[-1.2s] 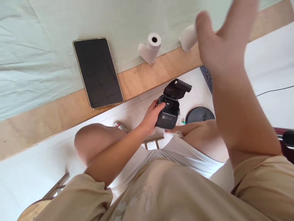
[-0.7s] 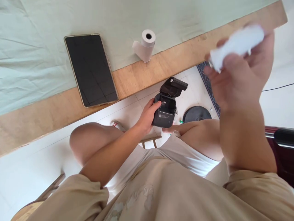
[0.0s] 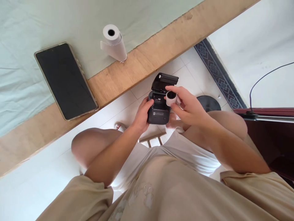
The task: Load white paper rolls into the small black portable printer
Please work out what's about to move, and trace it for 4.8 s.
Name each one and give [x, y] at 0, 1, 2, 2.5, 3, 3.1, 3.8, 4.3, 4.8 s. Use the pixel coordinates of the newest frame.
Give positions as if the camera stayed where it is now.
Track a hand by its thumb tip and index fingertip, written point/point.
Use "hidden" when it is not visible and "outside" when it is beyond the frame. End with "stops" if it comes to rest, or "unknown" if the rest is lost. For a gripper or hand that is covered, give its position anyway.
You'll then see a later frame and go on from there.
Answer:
small black portable printer: [159, 107] [161, 109] [157, 111] stops
thin white paper roll with wide core: [171, 99] [162, 119] [159, 109] [161, 113] [203, 79] [216, 41] [170, 35] stops
thick white paper roll with narrow core: [115, 43] [115, 43] [115, 43] [115, 43] [115, 43] [115, 43] [110, 44] [184, 67] [164, 104]
left hand: [156, 98]/[155, 99] [164, 115]/[154, 98] [147, 95]/[152, 97] [160, 105]/[157, 102] [158, 103]/[153, 103] [159, 104]/[154, 103] [158, 104]/[154, 103] [157, 102]/[155, 103] [157, 101]/[155, 100]
right hand: [171, 105]/[162, 90] [178, 90]/[174, 80] [171, 100]/[171, 98] [164, 111]/[160, 106] [185, 85]/[195, 82] [191, 58]/[204, 40] [116, 58]/[119, 49] [174, 74]/[171, 65] [165, 105]/[162, 99]

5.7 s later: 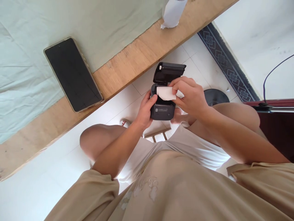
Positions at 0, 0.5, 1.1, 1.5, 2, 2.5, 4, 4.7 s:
thick white paper roll with narrow core: [166, 93] [164, 102] [168, 109] [166, 116] [162, 116] [163, 116] [165, 103] [166, 102]
left hand: [160, 92]/[158, 93] [157, 94]/[155, 93] [170, 110]/[162, 91] [161, 99]/[161, 93] [156, 96]/[158, 92] [158, 96]/[159, 90] [159, 91]/[161, 93] [161, 92]/[161, 92]
right hand: [173, 94]/[175, 96] [164, 107]/[172, 109] [185, 83]/[181, 73] [166, 106]/[162, 88] [163, 107]/[158, 89] [164, 107]/[159, 88] [184, 81]/[182, 83] [169, 98]/[168, 99]

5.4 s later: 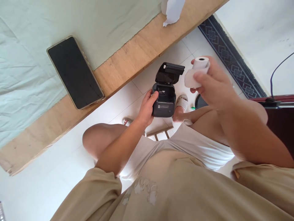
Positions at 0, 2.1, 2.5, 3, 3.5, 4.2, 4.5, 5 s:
small black portable printer: [164, 100] [163, 98] [164, 94] [166, 96] [164, 94] [168, 95] [164, 96] [159, 97]
thin white paper roll with wide core: [173, 9] [222, 36] [185, 75] [172, 84] [165, 94] [169, 106] [164, 107] [159, 108]
thick white paper roll with narrow core: [198, 72] [110, 32] stops
left hand: [160, 88]/[159, 90] [158, 86]/[158, 87] [159, 82]/[159, 86] [162, 83]/[161, 85] [162, 88]/[160, 86] [169, 100]/[161, 86] [158, 86]/[160, 87] [150, 83]/[154, 89]
right hand: [189, 77]/[190, 66] [199, 56]/[218, 35] [183, 81]/[181, 65] [175, 88]/[169, 83] [166, 99]/[170, 103] [176, 79]/[172, 76] [166, 95]/[160, 81] [161, 97]/[155, 81]

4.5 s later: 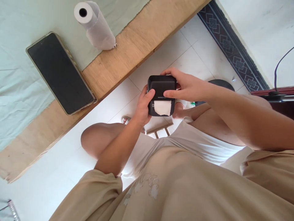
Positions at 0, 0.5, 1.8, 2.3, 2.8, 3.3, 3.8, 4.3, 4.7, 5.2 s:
small black portable printer: [162, 95] [156, 96] [161, 96] [161, 97] [161, 99] [157, 101] [157, 102] [157, 100] [156, 99] [161, 97]
thin white paper roll with wide core: [162, 107] [157, 108] [162, 94] [166, 91] [164, 57] outside stops
thick white paper roll with narrow core: [95, 26] [95, 26] [95, 26] [95, 26] [95, 26] [95, 26] [91, 26] [150, 43] [167, 87] [163, 89]
left hand: [154, 86]/[157, 85] [146, 83]/[151, 88] [153, 82]/[155, 89] [155, 83]/[155, 91] [154, 86]/[153, 93] [149, 88]/[150, 94] [150, 89]/[151, 95] [149, 87]/[151, 93] [148, 87]/[150, 92] [158, 87]/[154, 89]
right hand: [163, 95]/[157, 79] [158, 96]/[151, 80] [168, 81]/[166, 85] [171, 88]/[167, 78] unknown

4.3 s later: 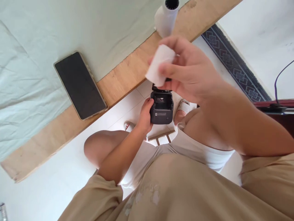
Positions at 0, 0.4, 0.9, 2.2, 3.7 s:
thick white paper roll with narrow core: [160, 65] [172, 96] [168, 98] [164, 114] [165, 105]
left hand: [154, 96]/[155, 101] [154, 95]/[155, 100] [163, 96]/[159, 97] [161, 95]/[159, 95] [160, 97]/[159, 99]
right hand: [151, 64]/[158, 48] [167, 100]/[162, 87] [171, 99]/[169, 100] [164, 104]/[162, 87] [169, 99]/[167, 98]

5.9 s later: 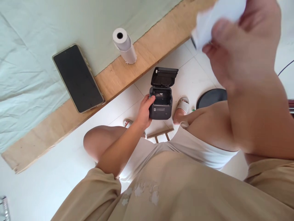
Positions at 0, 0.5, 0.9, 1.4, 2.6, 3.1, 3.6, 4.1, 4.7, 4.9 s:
thin white paper roll with wide core: [218, 20] [170, 93] [174, 92] [167, 92] [168, 103] [165, 112] [163, 110] [165, 99] [166, 101] [190, 72]
left hand: [156, 93]/[156, 97] [161, 93]/[160, 98] [158, 92]/[157, 98] [160, 93]/[159, 97] [168, 106]/[162, 96] [164, 97]/[161, 94] [150, 87]/[155, 94] [160, 89]/[159, 94] [159, 90]/[159, 96] [157, 89]/[157, 96]
right hand: [181, 40]/[171, 44] [169, 95]/[164, 89] [172, 88]/[163, 84] [173, 95]/[163, 87] [182, 76]/[181, 63] [167, 102]/[160, 87] [166, 102]/[160, 84] [173, 87]/[169, 89] [171, 99]/[165, 89] [187, 76]/[184, 67]

